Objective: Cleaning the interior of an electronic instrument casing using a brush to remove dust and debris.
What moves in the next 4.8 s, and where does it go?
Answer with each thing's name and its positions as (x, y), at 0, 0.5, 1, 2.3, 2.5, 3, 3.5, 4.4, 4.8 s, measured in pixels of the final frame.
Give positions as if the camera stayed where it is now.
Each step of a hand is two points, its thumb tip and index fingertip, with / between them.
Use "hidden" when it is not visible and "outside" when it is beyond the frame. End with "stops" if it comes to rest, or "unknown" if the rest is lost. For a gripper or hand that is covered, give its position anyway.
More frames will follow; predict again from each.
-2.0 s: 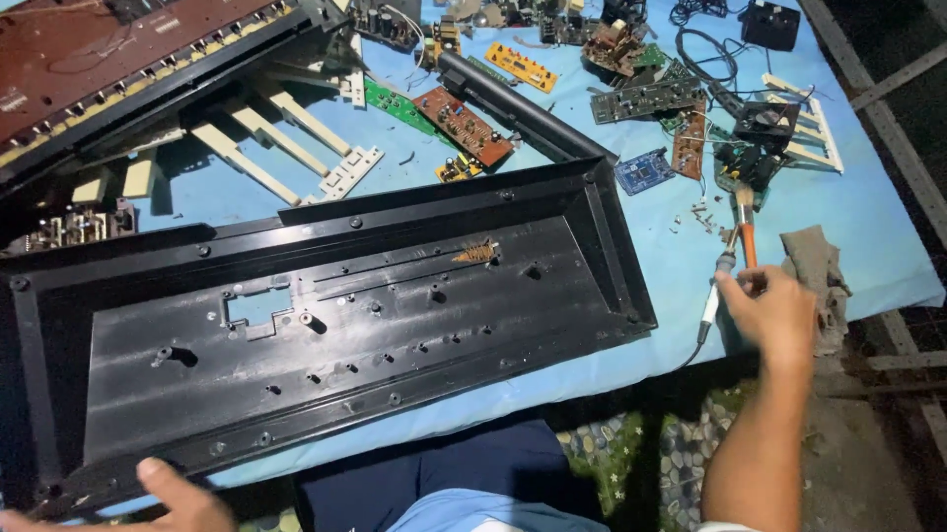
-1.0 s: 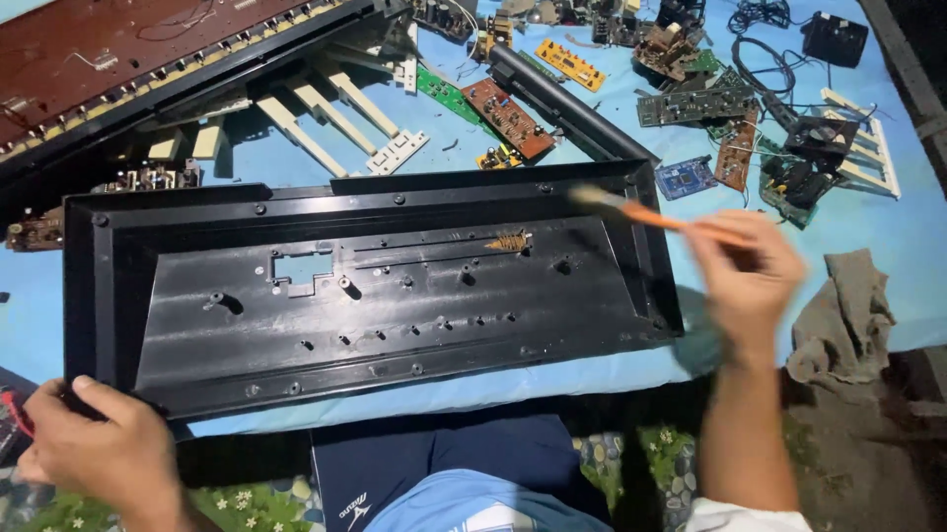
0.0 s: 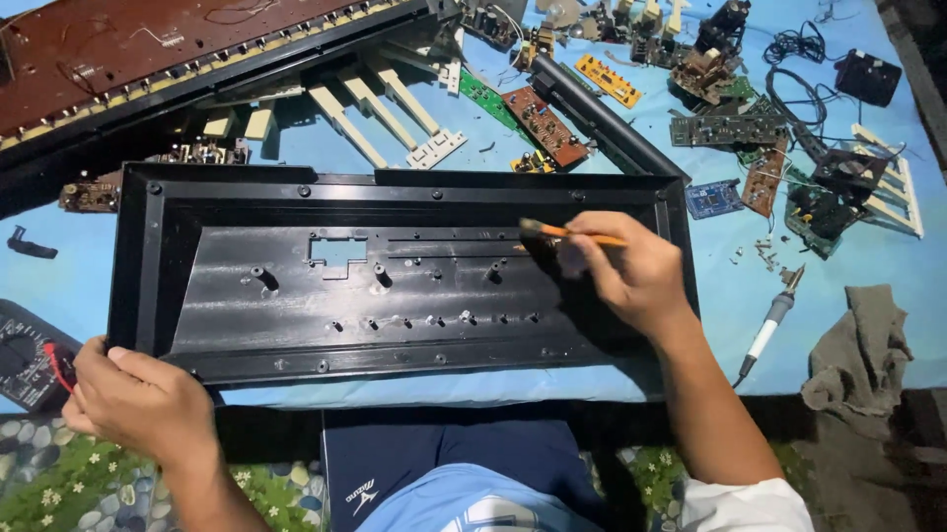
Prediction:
orange-handled paintbrush: (580, 236) (544, 230) (481, 203) (153, 290) (177, 218) (182, 235) (167, 241) (315, 261) (274, 236)
left hand: (116, 355)/(105, 336) (117, 355)/(105, 335) (113, 358)/(97, 337) (94, 353)/(96, 349) (80, 356)/(90, 351) (75, 356)/(85, 349) (78, 358)/(77, 347) (63, 368)/(62, 350) (52, 371)/(66, 352)
right hand: (579, 241)/(579, 224) (542, 230)/(542, 223) (489, 198)/(481, 198) (133, 253)/(141, 261) (153, 198)/(154, 194) (169, 222)/(158, 211) (161, 232)/(156, 229) (291, 256)/(294, 255) (268, 206)/(260, 230)

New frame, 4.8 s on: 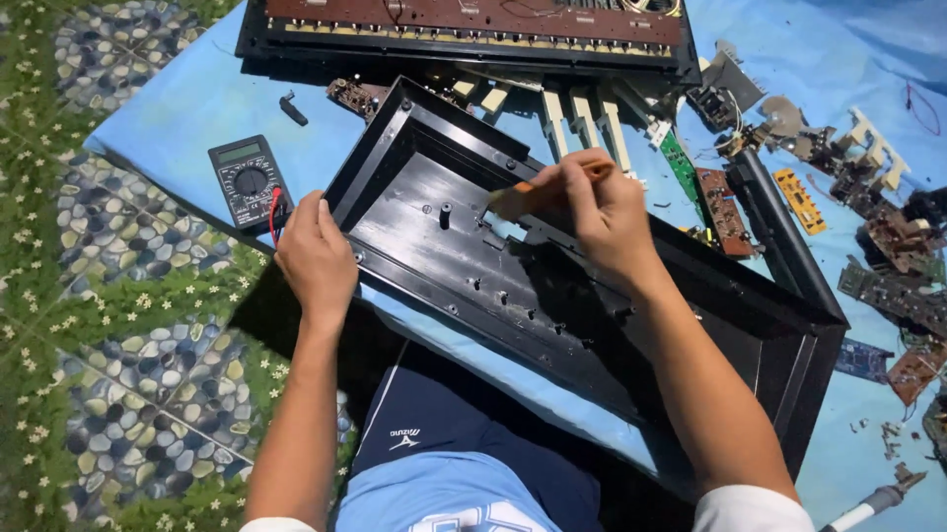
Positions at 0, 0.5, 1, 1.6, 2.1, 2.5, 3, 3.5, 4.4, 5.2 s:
black plastic casing: (574, 287) (576, 284) (574, 286) (569, 285) (567, 282) (570, 281) (562, 274) stops
orange-handled paintbrush: (547, 186) (559, 180) (581, 208) (665, 234) (617, 225) (574, 216) (734, 261) (764, 304) (720, 287) (633, 232)
left hand: (320, 203)/(327, 196) (312, 196)/(319, 189) (320, 200)/(325, 192) (330, 207)/(334, 203) (334, 205)/(335, 199) (336, 205)/(338, 197) (342, 208)/(343, 205) (343, 204)/(345, 202) (346, 207)/(347, 201) (343, 205)/(341, 195)
right hand: (562, 163)/(539, 177) (575, 152)/(560, 167) (594, 186)/(583, 197) (664, 200)/(662, 204) (602, 223)/(602, 219) (588, 195)/(569, 208) (744, 231)/(750, 247) (782, 291)/(773, 301) (739, 267)/(738, 266) (644, 222)/(636, 229)

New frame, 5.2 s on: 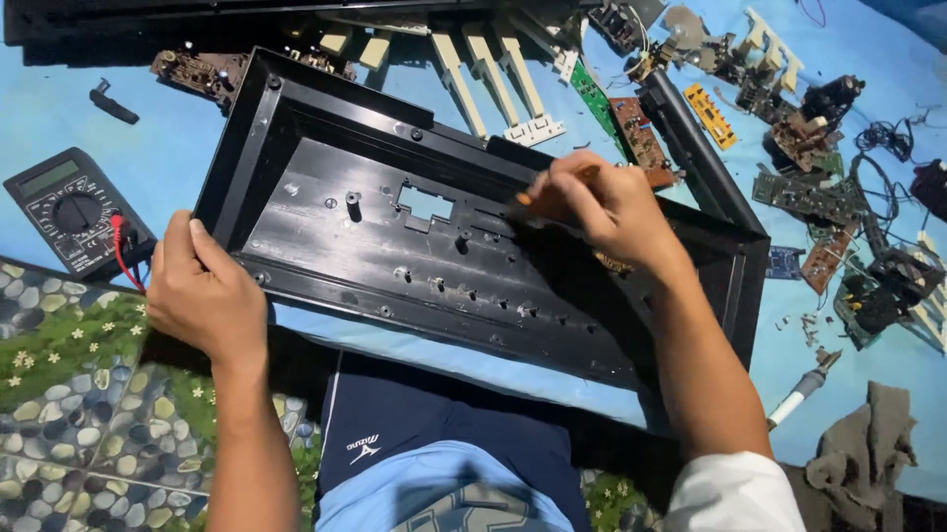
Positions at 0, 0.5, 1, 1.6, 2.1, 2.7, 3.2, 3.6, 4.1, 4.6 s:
orange-handled paintbrush: (547, 192) (501, 191) (365, 183) (237, 195) (381, 165) (388, 243) (470, 172) (433, 237) (461, 279) (494, 252)
left hand: (192, 227)/(187, 213) (180, 229)/(183, 219) (180, 227)/(180, 215) (155, 246)/(161, 222) (154, 243)/(162, 219) (162, 241)/(171, 219) stops
right hand: (558, 179)/(550, 187) (492, 157)/(497, 157) (355, 156)/(344, 181) (234, 158)/(233, 173) (395, 124)/(385, 150) (380, 204)/(383, 236) (485, 148)/(475, 159) (439, 212)/(437, 214) (469, 229)/(472, 251) (488, 238)/(484, 237)

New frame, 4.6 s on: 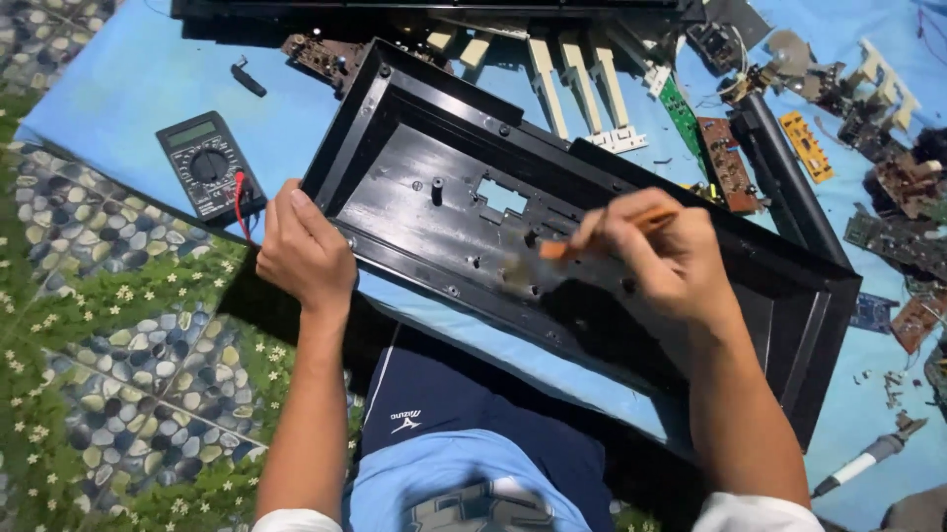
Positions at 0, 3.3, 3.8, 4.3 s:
orange-handled paintbrush: (586, 242) hidden hidden (738, 289)

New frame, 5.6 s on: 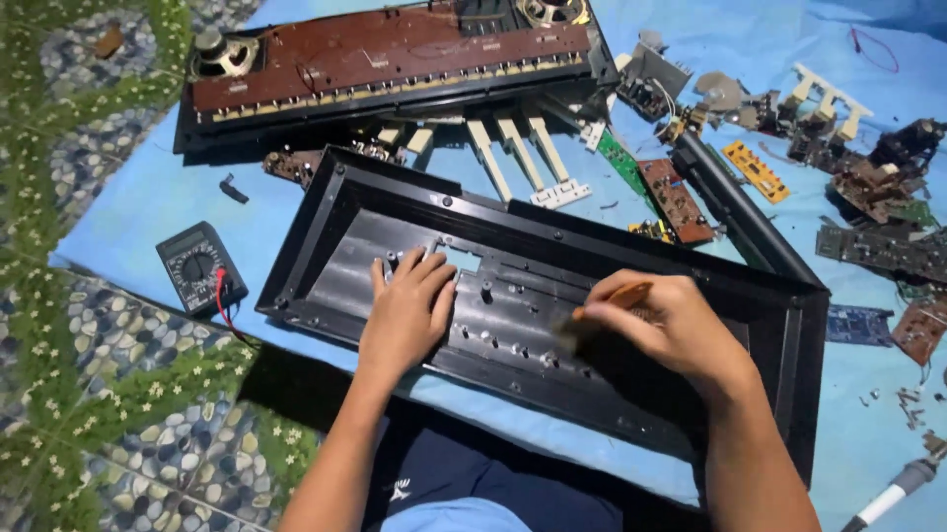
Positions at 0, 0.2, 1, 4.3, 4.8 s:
left hand: (452, 282)/(454, 272) (453, 282)/(454, 271) (378, 305)/(393, 284) (425, 294)/(437, 301) (419, 299)/(430, 307)
right hand: (589, 316)/(593, 327) (593, 332)/(603, 339) (598, 295)/(618, 254) unknown

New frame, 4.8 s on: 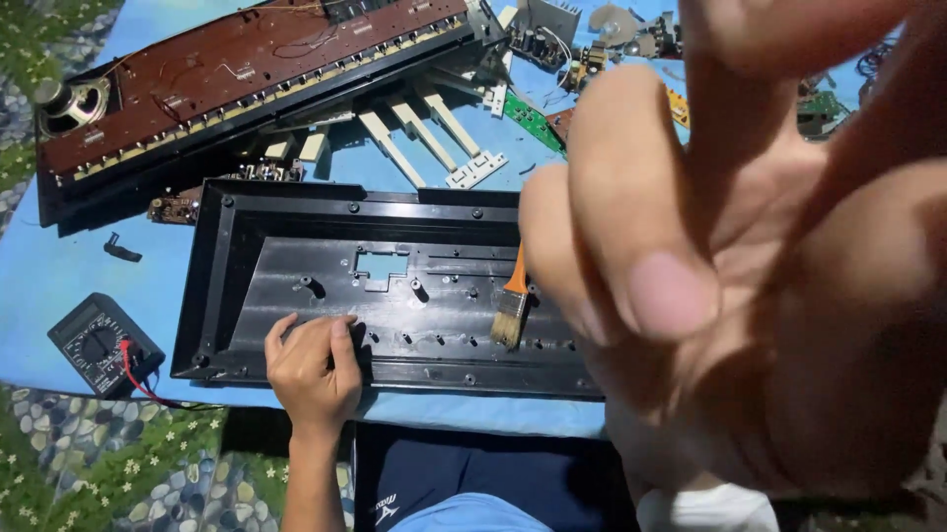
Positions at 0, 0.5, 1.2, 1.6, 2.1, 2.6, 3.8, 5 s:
black plastic casing: (462, 293) (462, 293) (462, 293) (462, 293) (462, 293) (462, 293) (476, 307) (468, 305)
orange-handled paintbrush: (516, 281) (516, 281) (516, 281) (516, 281) (516, 281) (523, 283) (521, 331) (601, 319)
left hand: (338, 321)/(355, 325) (335, 324)/(352, 322) (342, 319)/(358, 321) (344, 324)/(357, 325) (345, 333)/(356, 338) (334, 338)/(347, 340) (330, 341)/(340, 357) (349, 336)/(366, 346)

